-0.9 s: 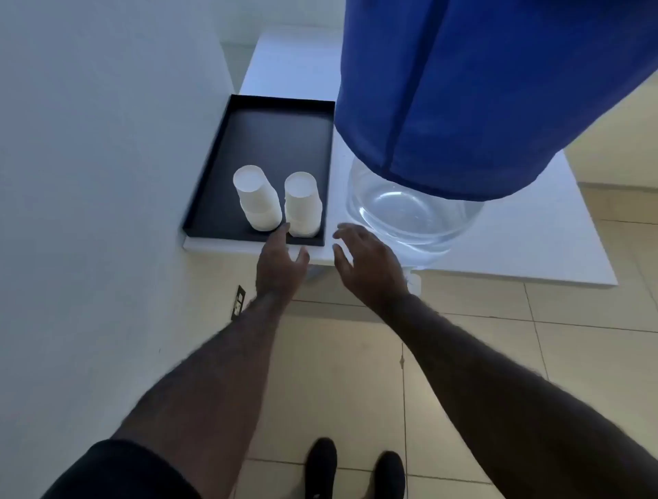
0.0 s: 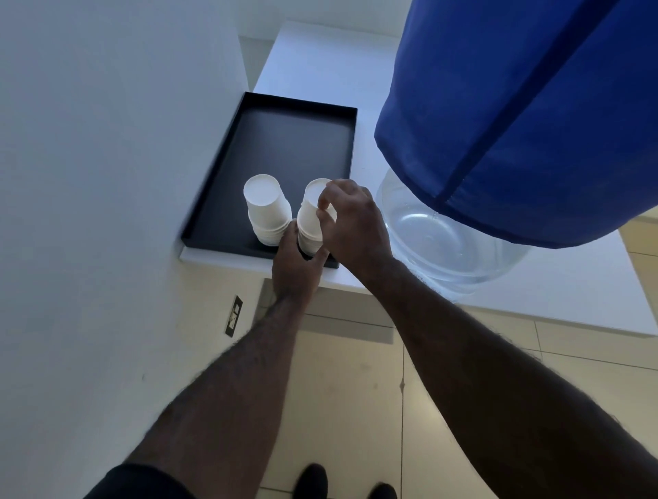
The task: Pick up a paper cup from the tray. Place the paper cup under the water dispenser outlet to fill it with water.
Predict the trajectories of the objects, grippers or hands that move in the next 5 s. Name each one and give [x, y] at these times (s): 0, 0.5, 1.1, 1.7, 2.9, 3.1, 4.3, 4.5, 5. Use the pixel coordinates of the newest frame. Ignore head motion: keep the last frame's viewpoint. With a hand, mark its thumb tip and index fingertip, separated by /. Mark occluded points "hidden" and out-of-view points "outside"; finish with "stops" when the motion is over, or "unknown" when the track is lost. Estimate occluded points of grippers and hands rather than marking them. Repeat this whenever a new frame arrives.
white paper cup: [318, 201] [324, 200] [321, 184] [329, 218] [420, 334] [430, 327] [424, 330] stops
left hand: [329, 245]/[308, 225] [330, 242]/[301, 219] [331, 243]/[306, 221] [308, 246]/[282, 224] [435, 355]/[431, 306] [441, 349]/[438, 312] [460, 313]/[445, 308] stops
right hand: [324, 211]/[326, 206] [330, 206]/[335, 203] [329, 191]/[332, 183] [359, 233]/[356, 231] [401, 348]/[430, 326] [406, 337]/[436, 318] [402, 336]/[429, 316] stops

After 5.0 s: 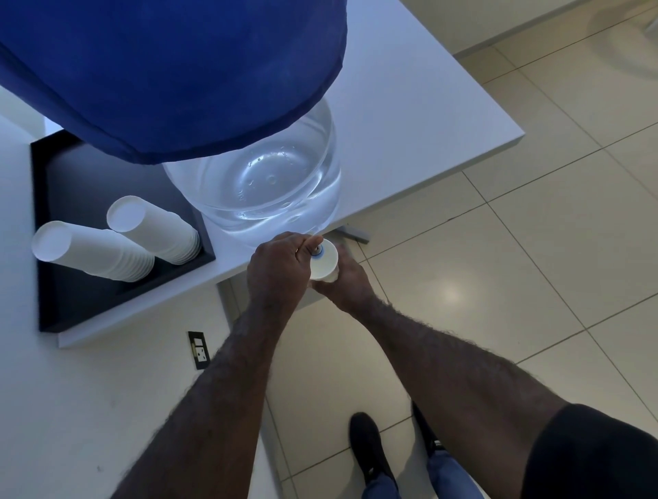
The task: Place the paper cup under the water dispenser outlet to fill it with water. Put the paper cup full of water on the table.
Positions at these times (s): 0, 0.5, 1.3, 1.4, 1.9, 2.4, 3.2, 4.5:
white paper cup: [325, 261] [324, 263] [325, 261] [324, 261] [327, 262] [329, 267] [357, 265] [371, 154]
left hand: [316, 232]/[311, 236] [316, 233]/[310, 236] [316, 234]/[310, 235] [317, 234]/[309, 235] [317, 240]/[311, 239] [318, 279]/[311, 249] [320, 305]/[290, 263] [270, 271]/[231, 227]
right hand: [305, 280]/[322, 246] [306, 283]/[322, 248] [303, 279]/[320, 246] [303, 281]/[320, 247] [305, 281]/[322, 248] [306, 285]/[326, 252] [343, 290]/[364, 253] [355, 181]/[387, 150]

